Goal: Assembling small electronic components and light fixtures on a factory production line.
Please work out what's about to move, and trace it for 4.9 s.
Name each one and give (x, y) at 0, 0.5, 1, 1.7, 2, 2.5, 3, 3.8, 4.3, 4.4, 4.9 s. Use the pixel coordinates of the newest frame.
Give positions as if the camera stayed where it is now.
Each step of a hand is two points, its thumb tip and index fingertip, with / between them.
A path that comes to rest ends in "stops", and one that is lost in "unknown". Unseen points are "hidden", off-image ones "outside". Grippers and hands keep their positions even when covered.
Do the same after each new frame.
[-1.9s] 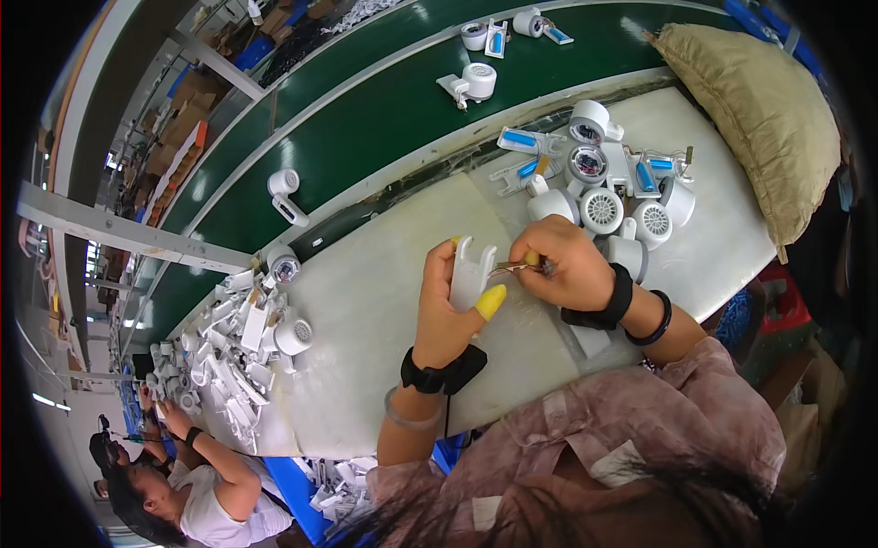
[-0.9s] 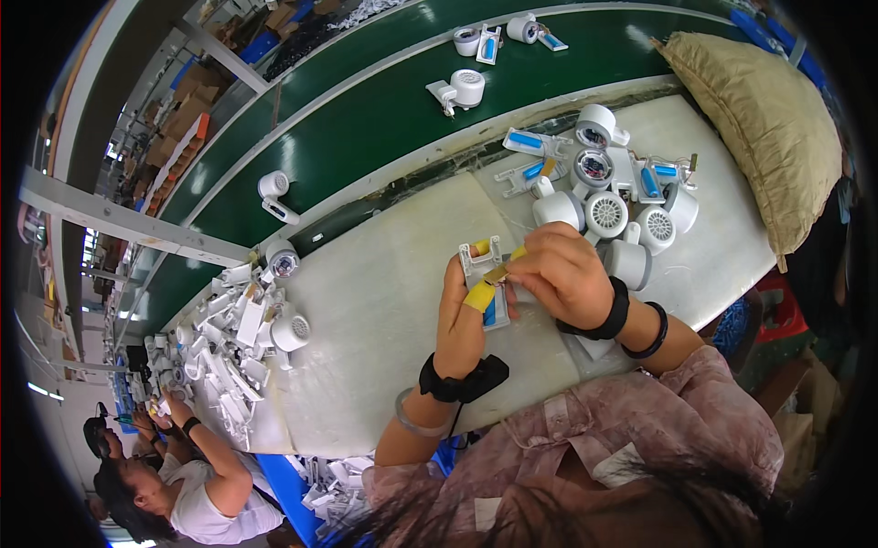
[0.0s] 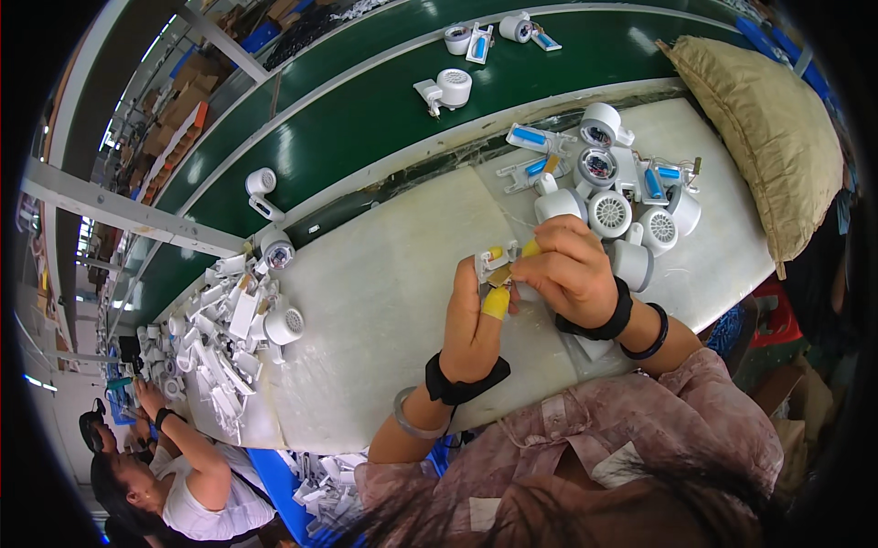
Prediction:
white mini fan assembly with blue battery: (499, 279) (493, 282) (492, 274) (495, 275) (498, 274) (477, 302) (388, 324) (297, 133) (239, 166) stops
white mini fan assembly with blue battery: (446, 90) (446, 90) (446, 90) (446, 90) (446, 90) (446, 90) (446, 90) (390, 157) (368, 186) (385, 216) (458, 292)
left hand: (497, 292)/(498, 255) (499, 285)/(505, 262) (498, 284)/(501, 255) (509, 288)/(509, 256) (509, 289)/(510, 259) (502, 281)/(515, 276) (421, 230)/(430, 217) (316, 150)/(284, 136) (403, 197)/(367, 160) (412, 212)/(384, 174) (453, 254)/(453, 220)
right hand: (525, 279)/(521, 268) (525, 281)/(521, 270) (526, 280)/(521, 273) (524, 288)/(520, 275) (524, 288)/(523, 278) (523, 281)/(518, 270) (496, 277)/(471, 208) (373, 146)/(359, 137) (371, 157)/(391, 161) (386, 176)/(401, 187) (511, 288)/(510, 287)

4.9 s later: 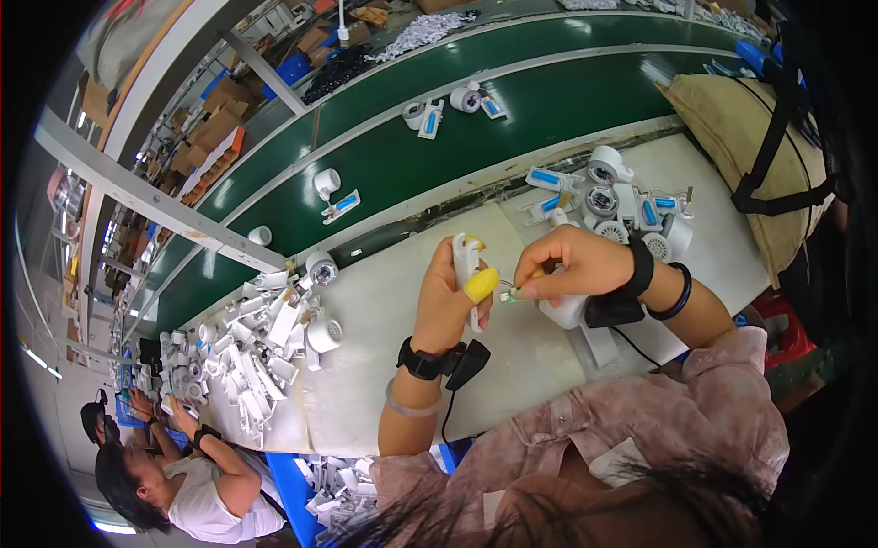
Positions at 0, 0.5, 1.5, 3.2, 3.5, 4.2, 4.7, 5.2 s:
white mini fan assembly with blue battery: (494, 284) (502, 273) (511, 268) (511, 279) (514, 280) (463, 209) (483, 100) (476, 108)
white mini fan assembly with blue battery: (423, 118) (423, 118) (423, 118) (423, 118) (423, 118) (423, 118) (357, 146) (392, 152)
left hand: (484, 270)/(484, 244) (490, 274)/(503, 256) (512, 298)/(514, 269) (493, 288)/(500, 273) (496, 299)/(492, 282) (434, 233)/(441, 228) (370, 160)/(353, 159) (383, 147)/(383, 139)
right hand: (530, 297)/(529, 297) (528, 276)/(525, 264) (533, 288)/(526, 277) (526, 301)/(511, 246) (534, 306)/(512, 255) (492, 203)/(481, 162) (490, 136)/(488, 115) (468, 174)/(455, 149)

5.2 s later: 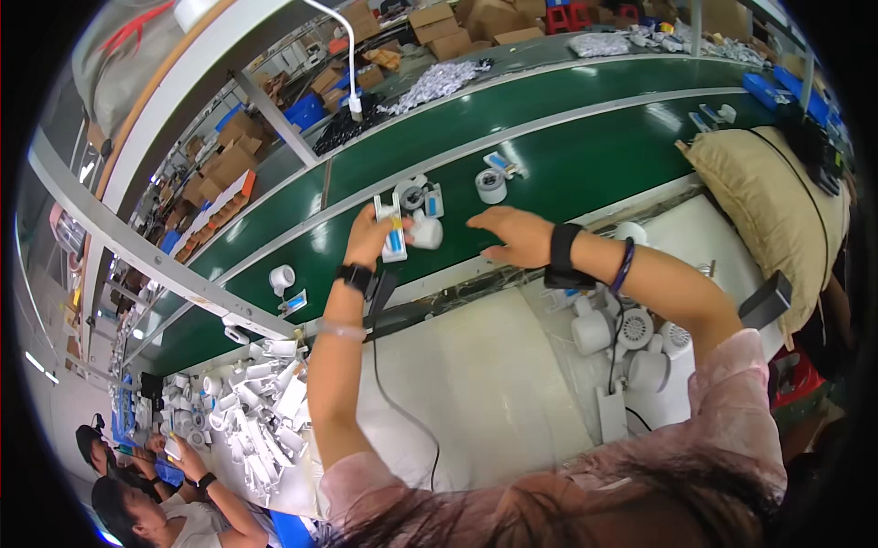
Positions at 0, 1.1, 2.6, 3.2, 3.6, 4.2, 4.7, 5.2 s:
white mini fan assembly with blue battery: (406, 232) (586, 395) (574, 387) (570, 389) (568, 385) (572, 379) (567, 381) (547, 421)
left hand: (395, 220)/(395, 210) (518, 366)/(518, 344) (539, 383)/(542, 351) (543, 383)/(542, 351) (542, 380)/(542, 353) (540, 375)/(541, 356) (545, 378)/(549, 362) (519, 372)/(521, 340)
right hand: (486, 256)/(472, 226) (556, 357)/(559, 349) (564, 370)/(560, 366) (560, 371)/(558, 364) (559, 370)/(556, 365) (555, 375)/(555, 364) (556, 379)/(558, 367) (556, 355)/(562, 341)

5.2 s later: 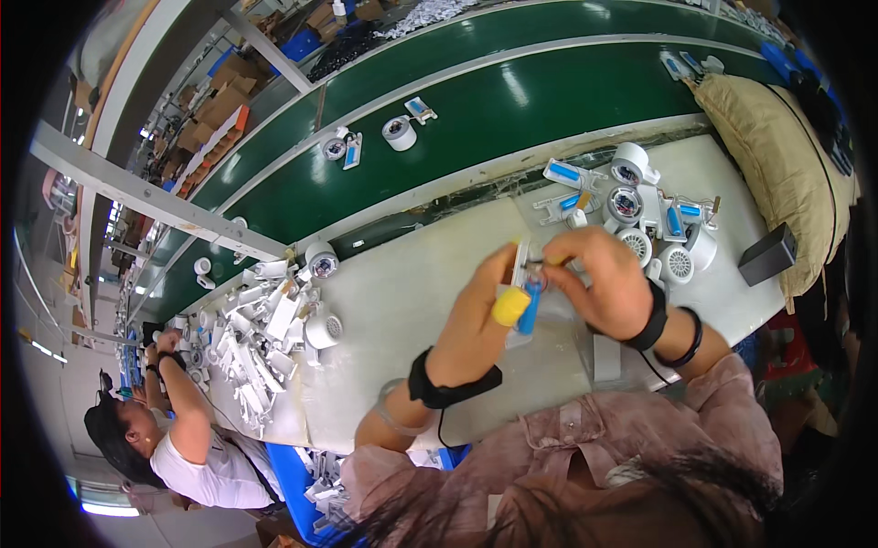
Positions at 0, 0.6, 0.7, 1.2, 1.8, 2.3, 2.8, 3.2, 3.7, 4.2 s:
white mini fan assembly with blue battery: (527, 290) (452, 85) (437, 87) stops
white mini fan assembly with blue battery: (342, 149) (342, 149) (325, 140) (328, 161) (413, 325) (477, 345) (498, 289) (538, 271) stops
left hand: (511, 280)/(514, 247) (386, 128)/(368, 121) (355, 134)/(340, 137) (357, 181)/(346, 178) (436, 292)/(449, 260) (468, 288)/(470, 251) (486, 254)/(498, 238) (529, 280)/(532, 253) (528, 288)/(535, 254) (529, 291)/(535, 254)
right hand: (551, 264)/(557, 246) (502, 118)/(501, 103) (493, 129)/(490, 116) (503, 212)/(499, 199) (470, 270)/(459, 250) (517, 301)/(509, 302) (537, 272)/(536, 262) (554, 278)/(552, 271) stops

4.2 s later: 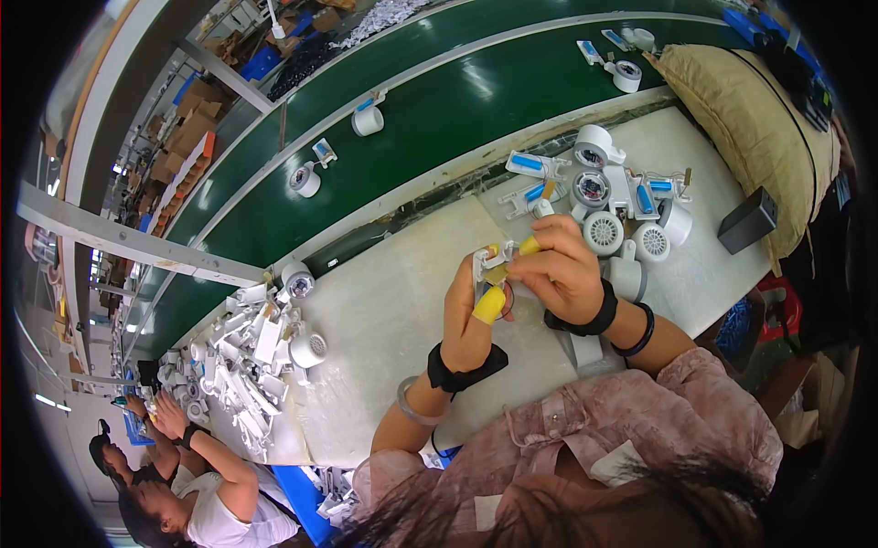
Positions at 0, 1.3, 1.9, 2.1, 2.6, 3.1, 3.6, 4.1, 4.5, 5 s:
white mini fan assembly with blue battery: (368, 116) (368, 116) (340, 124) (331, 141) (308, 170) stops
white mini fan assembly with blue battery: (494, 273) (434, 178) (411, 109) (419, 108) stops
white mini fan assembly with blue battery: (616, 68) (616, 68) (616, 68) (616, 68) (580, 78) (571, 69) (541, 245) (528, 316) (528, 315) (519, 292)
left hand: (497, 287)/(500, 249) (394, 190)/(398, 180) (360, 139)/(330, 137) (348, 157)/(320, 152) (438, 262)/(441, 236) (440, 287)/(450, 273) (482, 237)/(439, 193) (461, 258)/(461, 234) (459, 285)/(465, 261) (470, 276)/(474, 259)
right hand: (521, 273)/(516, 267) (452, 144)/(453, 142) (445, 124)/(435, 112) (463, 129)/(457, 119) (582, 74)/(579, 49) (570, 84)/(577, 64) (549, 242)/(504, 219) (493, 295)/(481, 292) (506, 310)/(502, 296) (512, 311)/(511, 300)

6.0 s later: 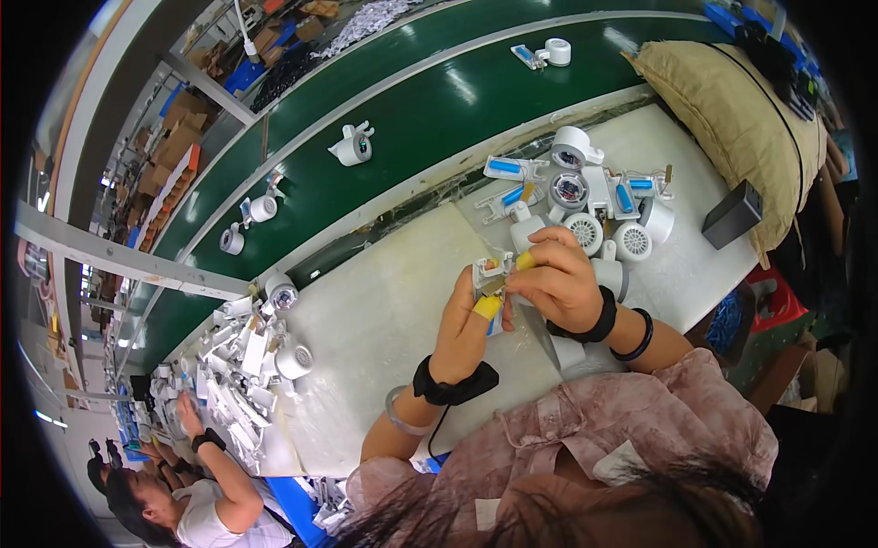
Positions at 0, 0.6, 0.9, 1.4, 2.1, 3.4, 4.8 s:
white mini fan assembly with blue battery: (494, 285) (499, 280) (496, 282) (490, 292) (384, 182) (357, 154) (357, 154)
white mini fan assembly with blue battery: (547, 53) (547, 53) (547, 53) (547, 53) (547, 53) (499, 76) (455, 314)
left hand: (493, 296)/(502, 266) (498, 299)/(501, 264) (494, 296)/(499, 266) (479, 277)/(497, 271) (353, 159)/(383, 167) (362, 176)/(357, 166) (455, 296)/(467, 280)
right hand: (520, 287)/(514, 283) (516, 290)/(514, 278) (516, 288)/(514, 280) (511, 288)/(507, 272) (560, 163)/(549, 151) (502, 80)/(502, 75) (498, 291)/(497, 283)

